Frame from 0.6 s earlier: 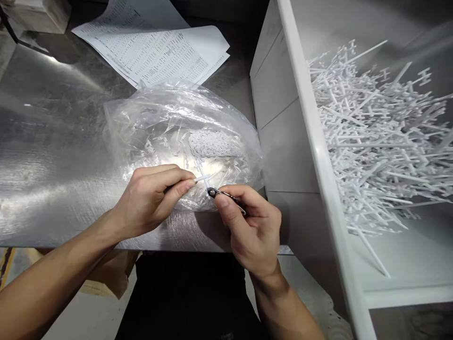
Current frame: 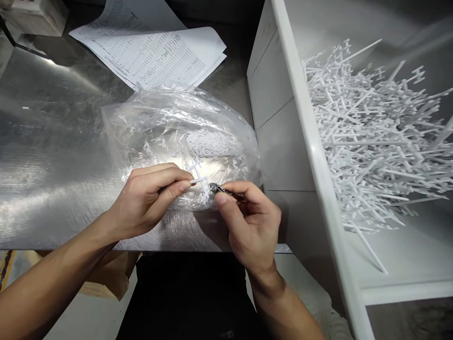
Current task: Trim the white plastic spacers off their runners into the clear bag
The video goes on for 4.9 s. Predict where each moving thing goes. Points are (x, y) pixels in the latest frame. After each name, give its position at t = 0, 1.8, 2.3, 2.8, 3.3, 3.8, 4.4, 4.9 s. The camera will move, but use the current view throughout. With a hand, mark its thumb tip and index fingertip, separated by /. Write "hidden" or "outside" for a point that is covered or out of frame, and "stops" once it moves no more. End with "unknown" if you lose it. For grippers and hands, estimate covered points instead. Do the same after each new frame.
metal nail clippers: (225, 192) hidden hidden hidden (198, 197) (261, 192) (232, 184) (232, 184)
white plastic spacer runner: (203, 185) (55, 278) (80, 261) hidden hidden hidden hidden hidden
left hand: (188, 182)/(194, 186) (51, 288)/(53, 286) (70, 278)/(59, 274) unknown

